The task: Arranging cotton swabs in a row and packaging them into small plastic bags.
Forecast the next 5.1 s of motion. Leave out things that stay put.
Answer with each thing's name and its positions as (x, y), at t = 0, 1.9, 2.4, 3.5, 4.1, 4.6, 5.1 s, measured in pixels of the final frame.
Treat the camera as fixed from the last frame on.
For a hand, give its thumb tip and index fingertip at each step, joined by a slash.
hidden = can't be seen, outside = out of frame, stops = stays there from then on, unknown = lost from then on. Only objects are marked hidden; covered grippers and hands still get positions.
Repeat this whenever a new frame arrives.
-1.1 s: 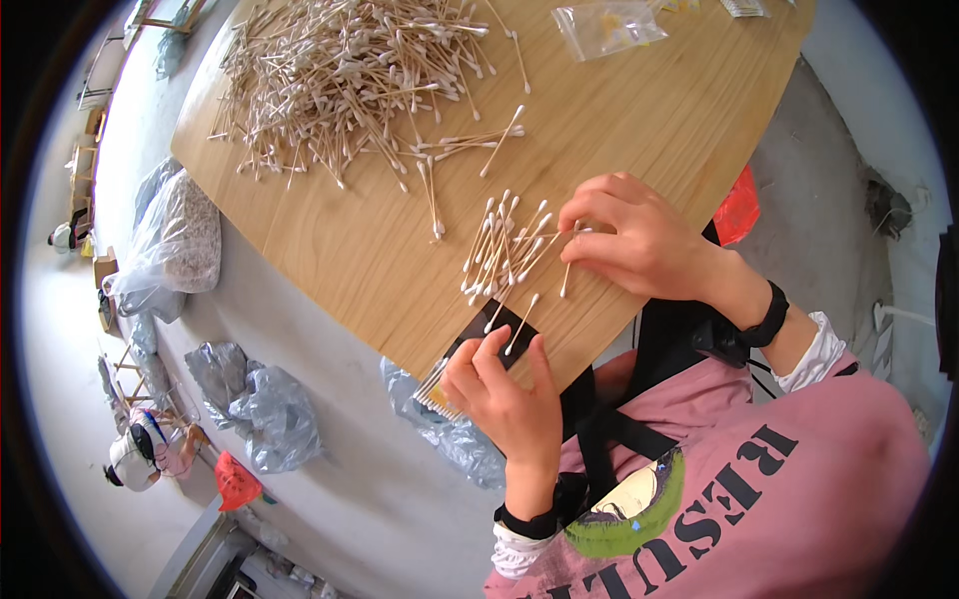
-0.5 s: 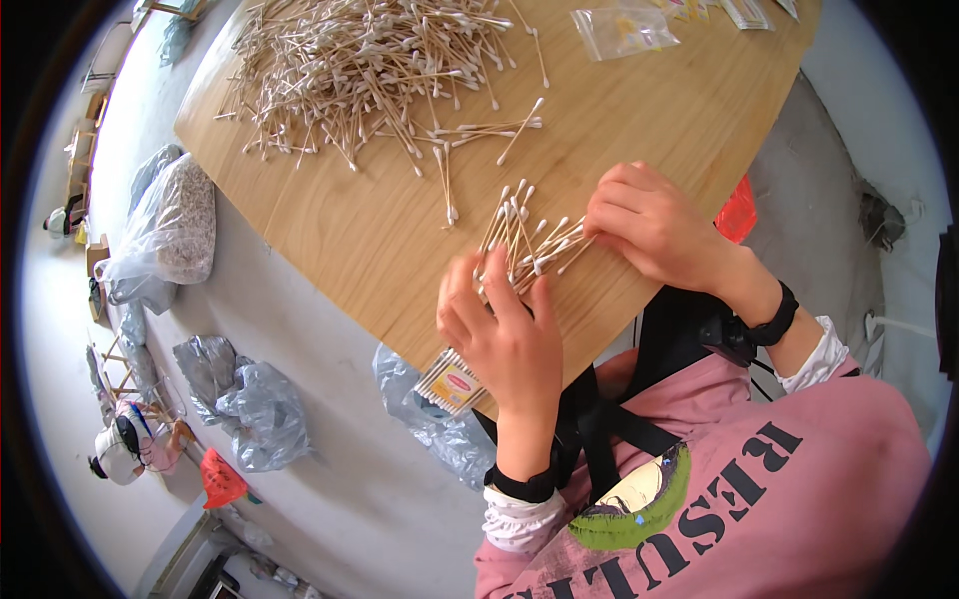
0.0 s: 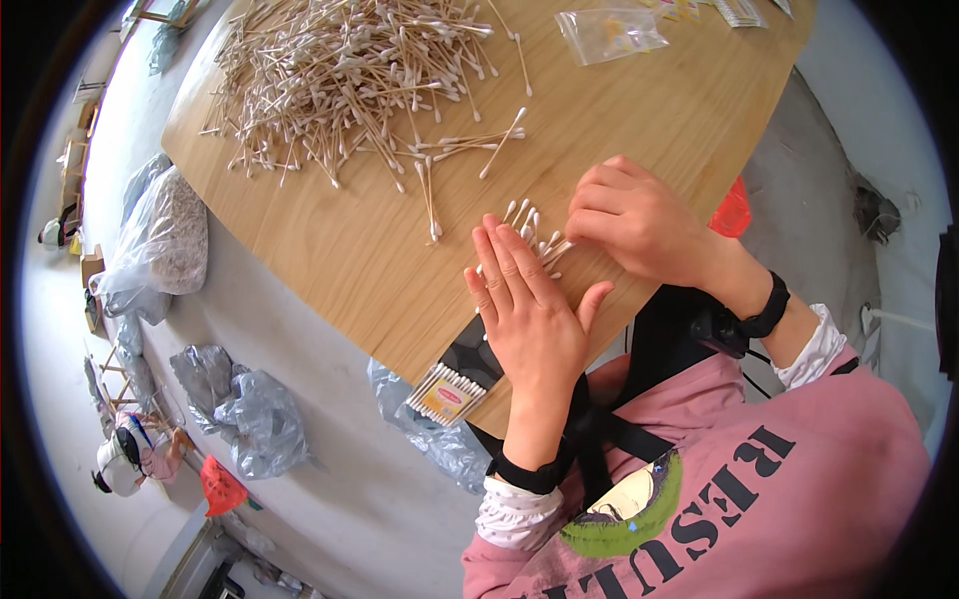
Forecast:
row of wooden cotton swabs: (527, 244) (521, 253) (543, 274) hidden (514, 257) (520, 253) (512, 256)
left hand: (605, 277)/(500, 226) (605, 307)/(489, 253) (637, 332)/(529, 268) unknown
right hand: (587, 235)/(583, 230) (591, 251)/(580, 246) (600, 280)/(598, 274) (618, 235)/(614, 223) (555, 286)/(533, 212) (628, 214)/(567, 163) (602, 192)/(540, 169)

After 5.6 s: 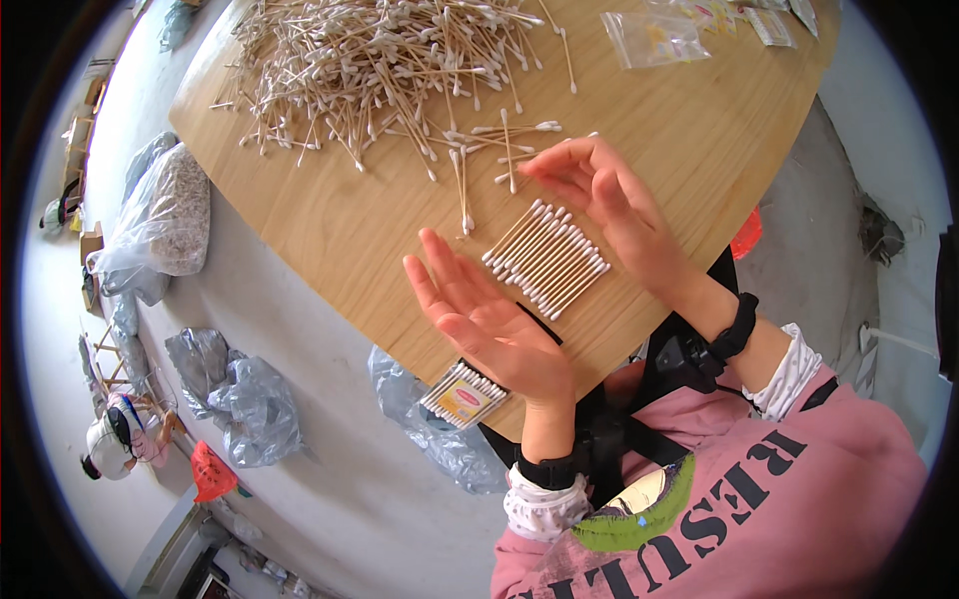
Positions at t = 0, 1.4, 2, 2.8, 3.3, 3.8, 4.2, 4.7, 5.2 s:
row of wooden cotton swabs: (545, 261) (563, 271) stops
left hand: (427, 326)/(411, 256) (480, 391)/(421, 329) (664, 343)/(563, 286) unknown
right hand: (607, 175)/(536, 171) (692, 242)/(618, 175) (633, 267)/(623, 263) (628, 269)/(625, 280) (626, 260)/(621, 273) (623, 258)/(615, 265) (616, 242)/(605, 252) (616, 238)/(600, 250) (613, 233)/(597, 242)

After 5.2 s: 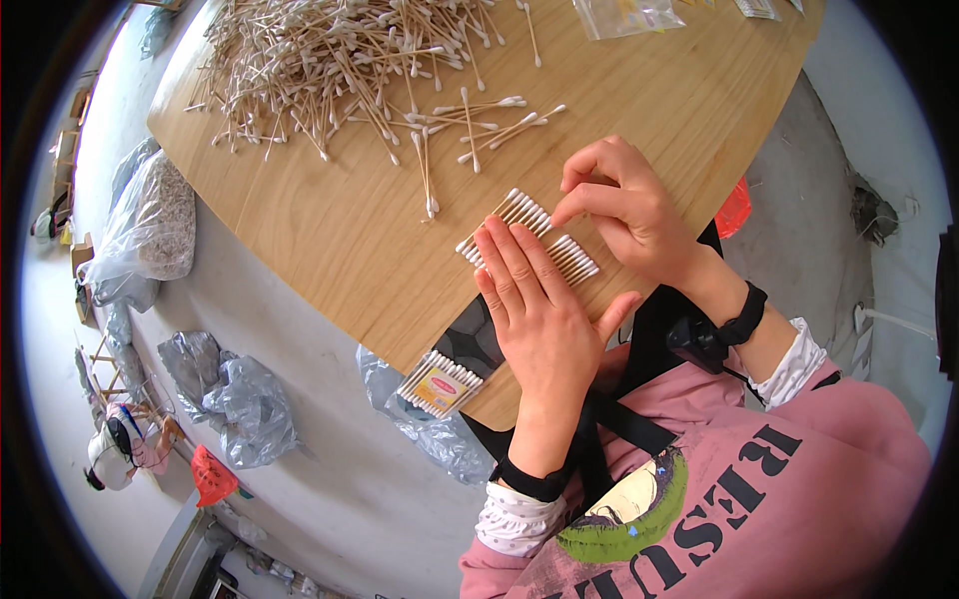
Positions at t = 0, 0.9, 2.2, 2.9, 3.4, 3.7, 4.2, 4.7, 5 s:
row of wooden cotton swabs: (532, 249) (556, 281) (485, 309) (491, 306) (491, 306) (491, 306) (491, 306) (501, 296) (501, 285)
small bunch of wooden cotton swabs: (496, 228) (477, 193) (479, 182) stops
single wooden cotton swab: hidden hidden hidden hidden (531, 334) (572, 371) (692, 340) hidden hidden
right hand: (589, 210)/(571, 220) (525, 184)/(519, 175) (477, 265)/(434, 214) (488, 270)/(450, 241) (554, 320)/(557, 317) (592, 363)/(595, 355) (730, 321)/(720, 315) (592, 291)/(594, 284) (537, 294)/(543, 286)

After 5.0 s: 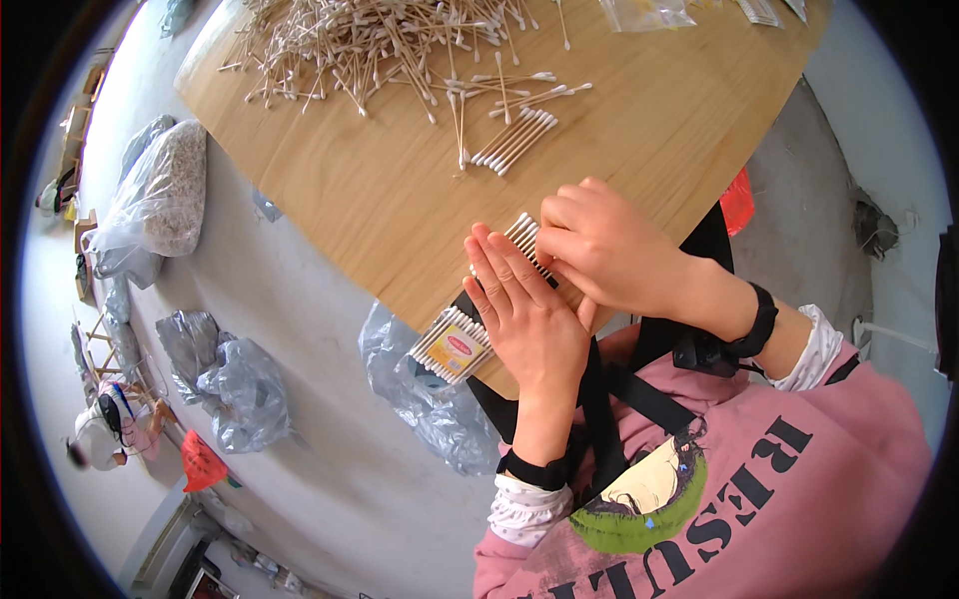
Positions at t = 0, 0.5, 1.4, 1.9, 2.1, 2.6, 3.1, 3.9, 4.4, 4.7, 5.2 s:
row of wooden cotton swabs: (521, 250) (519, 252) (555, 241) (549, 245) (549, 245) (559, 246) (547, 253) (563, 246) stops
left hand: (598, 275)/(488, 235) (597, 275)/(487, 234) (625, 275)/(508, 229) (498, 311)/(414, 279) (491, 298)/(418, 260) (506, 298)/(446, 246) (513, 316)/(435, 269) (634, 283)/(522, 231) unknown
right hand: (555, 263)/(562, 254) (553, 265)/(555, 250) (600, 150)/(586, 147) (568, 214)/(553, 211) (581, 210)/(558, 189) (627, 198)/(565, 168) (539, 201)/(516, 148) (623, 229)/(613, 242) (611, 219)/(610, 228) (604, 220)/(604, 227) (594, 222)/(595, 222)

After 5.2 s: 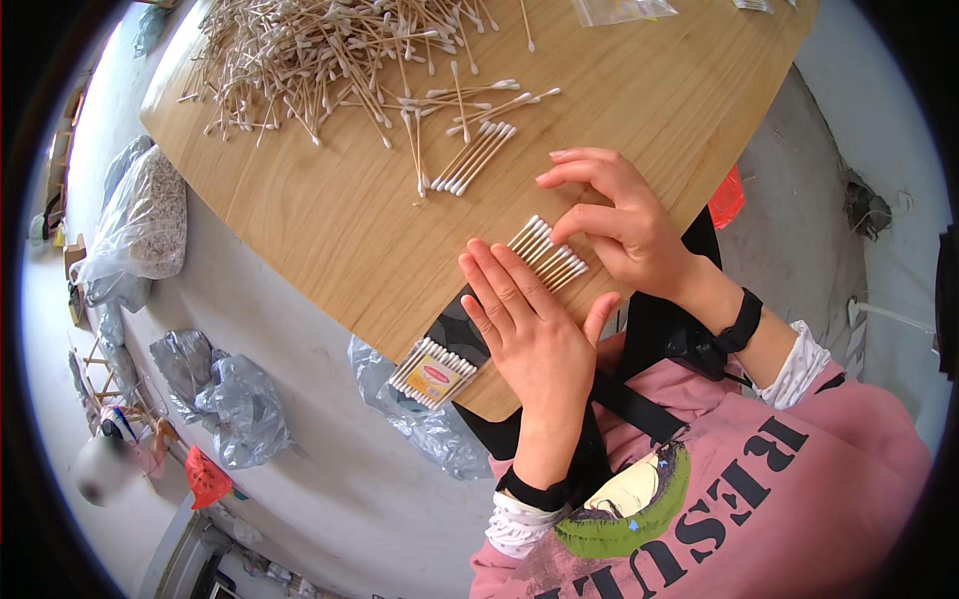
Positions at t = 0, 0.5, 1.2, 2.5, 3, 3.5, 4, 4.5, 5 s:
row of wooden cotton swabs: (541, 259) (542, 260) (549, 260) (519, 292) (475, 302) (455, 294) (467, 317) (447, 349) hidden
right hand: (570, 234)/(572, 235) (565, 228)/(563, 226) (556, 145)/(525, 141) (503, 245)/(463, 194) (453, 273)/(400, 232) (445, 262)/(406, 214) (443, 279)/(391, 246) (424, 318)/(379, 282) (448, 304)/(406, 243)

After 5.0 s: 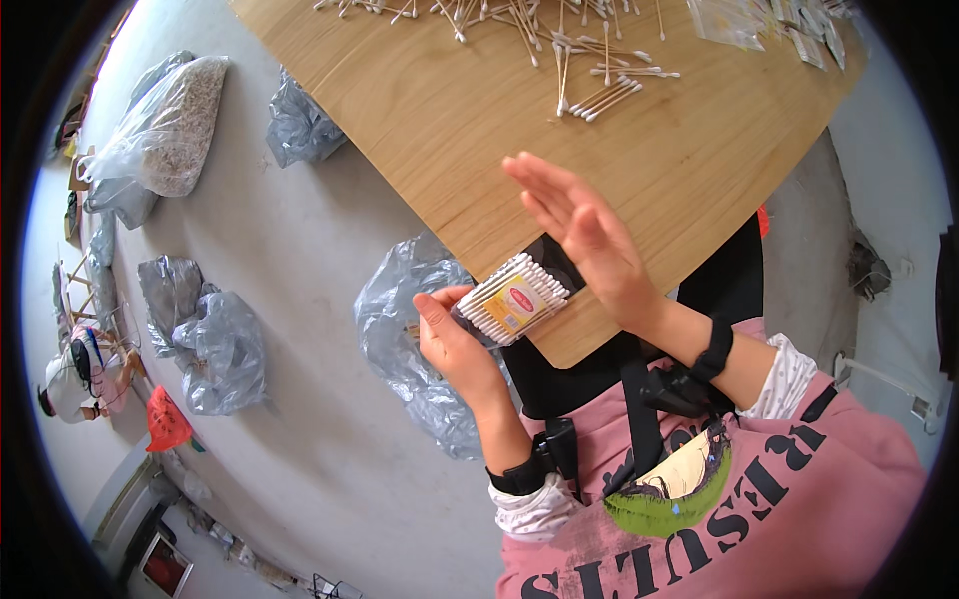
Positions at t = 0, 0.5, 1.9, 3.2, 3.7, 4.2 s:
small bunch of wooden cotton swabs: (605, 99) (605, 99) (605, 99) (628, 179) (628, 168) (635, 170)
left hand: (417, 292)/(466, 297) (409, 321)/(415, 308) (545, 425)/(531, 422) (617, 204)/(569, 149) (677, 228)/(598, 162) (683, 225)/(601, 160)
right hand: (581, 214)/(517, 164) (591, 149)/(542, 94) (720, 198)/(709, 160) (634, 182)/(614, 167) (630, 100)/(624, 95) (662, 24)/(656, 18)

